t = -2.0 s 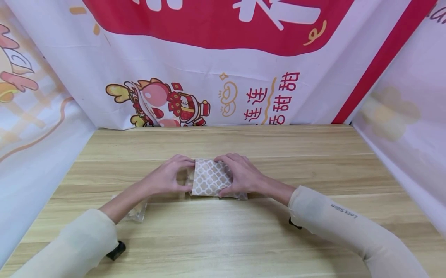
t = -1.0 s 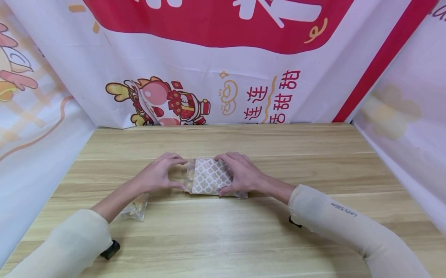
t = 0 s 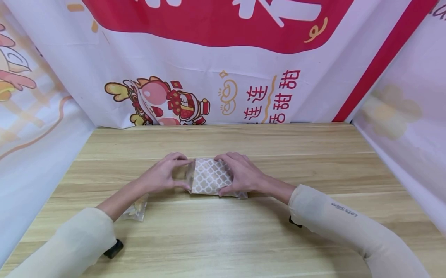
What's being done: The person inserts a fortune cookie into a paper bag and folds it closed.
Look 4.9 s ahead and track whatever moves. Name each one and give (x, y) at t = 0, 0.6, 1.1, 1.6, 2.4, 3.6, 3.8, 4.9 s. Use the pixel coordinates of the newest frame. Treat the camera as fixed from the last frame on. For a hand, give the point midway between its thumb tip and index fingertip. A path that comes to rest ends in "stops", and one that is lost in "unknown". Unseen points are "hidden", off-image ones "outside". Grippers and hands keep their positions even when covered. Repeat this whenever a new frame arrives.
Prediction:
wrapped fortune cookie: (135, 209) (135, 209) (135, 209) (135, 209) (128, 209) (150, 192) stops
left hand: (189, 174) (192, 174) (187, 173) (165, 181) (148, 199) (160, 175) (159, 173) (145, 174)

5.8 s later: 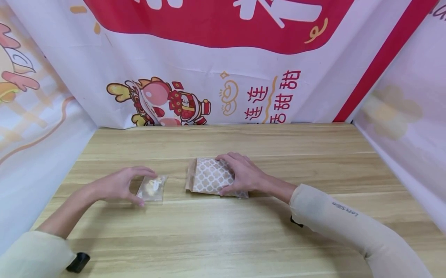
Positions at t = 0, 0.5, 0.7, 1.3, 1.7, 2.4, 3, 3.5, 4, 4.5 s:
wrapped fortune cookie: (152, 188) (154, 187) (155, 187) (164, 179) (175, 173) (183, 173) (187, 176) (190, 175) stops
left hand: (150, 190) (152, 188) (154, 187) (162, 180) (172, 173) (182, 173) (186, 175) (191, 174) (191, 175) (181, 172)

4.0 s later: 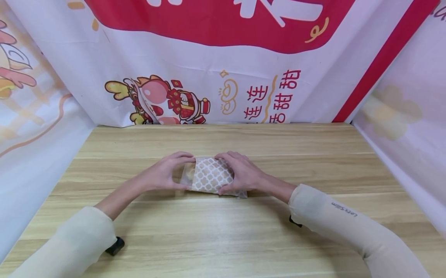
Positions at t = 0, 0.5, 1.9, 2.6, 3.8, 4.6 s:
left hand: (190, 174) (180, 172) (189, 172) (190, 165) (190, 161) (189, 167)

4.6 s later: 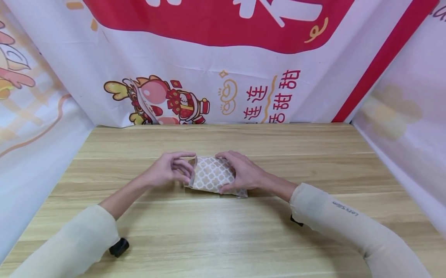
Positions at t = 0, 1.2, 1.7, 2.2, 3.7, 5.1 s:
left hand: (189, 167) (192, 169) (194, 170) (195, 169) (190, 166) (204, 154)
right hand: (214, 173) (214, 173) (215, 173) (215, 173) (226, 164) (229, 154)

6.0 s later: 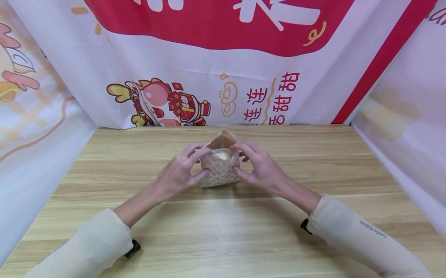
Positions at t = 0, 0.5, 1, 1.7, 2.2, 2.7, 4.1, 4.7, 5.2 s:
patterned paper bag: (221, 163) (221, 165) (221, 167) (220, 166) (220, 168) (220, 168) (222, 174) stops
wrapped fortune cookie: (222, 155) (221, 161) (221, 166) (222, 164) hidden hidden hidden hidden hidden
left hand: (207, 161) (210, 168) (211, 172) (214, 154) (212, 153) (211, 154) (205, 153) (202, 156) (202, 158)
right hand: (230, 159) (227, 165) (225, 168) (226, 151) (225, 147) (226, 146) (229, 148) (235, 152) (236, 154)

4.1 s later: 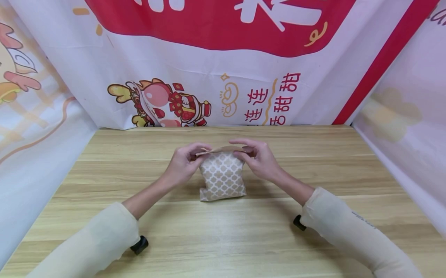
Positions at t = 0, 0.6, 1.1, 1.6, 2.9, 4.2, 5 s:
patterned paper bag: (222, 175) (223, 178) (223, 177) (222, 177) (224, 177) (226, 178) (231, 181)
left hand: (206, 153) (203, 156) (202, 158) (208, 160) (215, 157) stops
right hand: (230, 148) (236, 153) (237, 154) (232, 158) (229, 157) (221, 157) (229, 156)

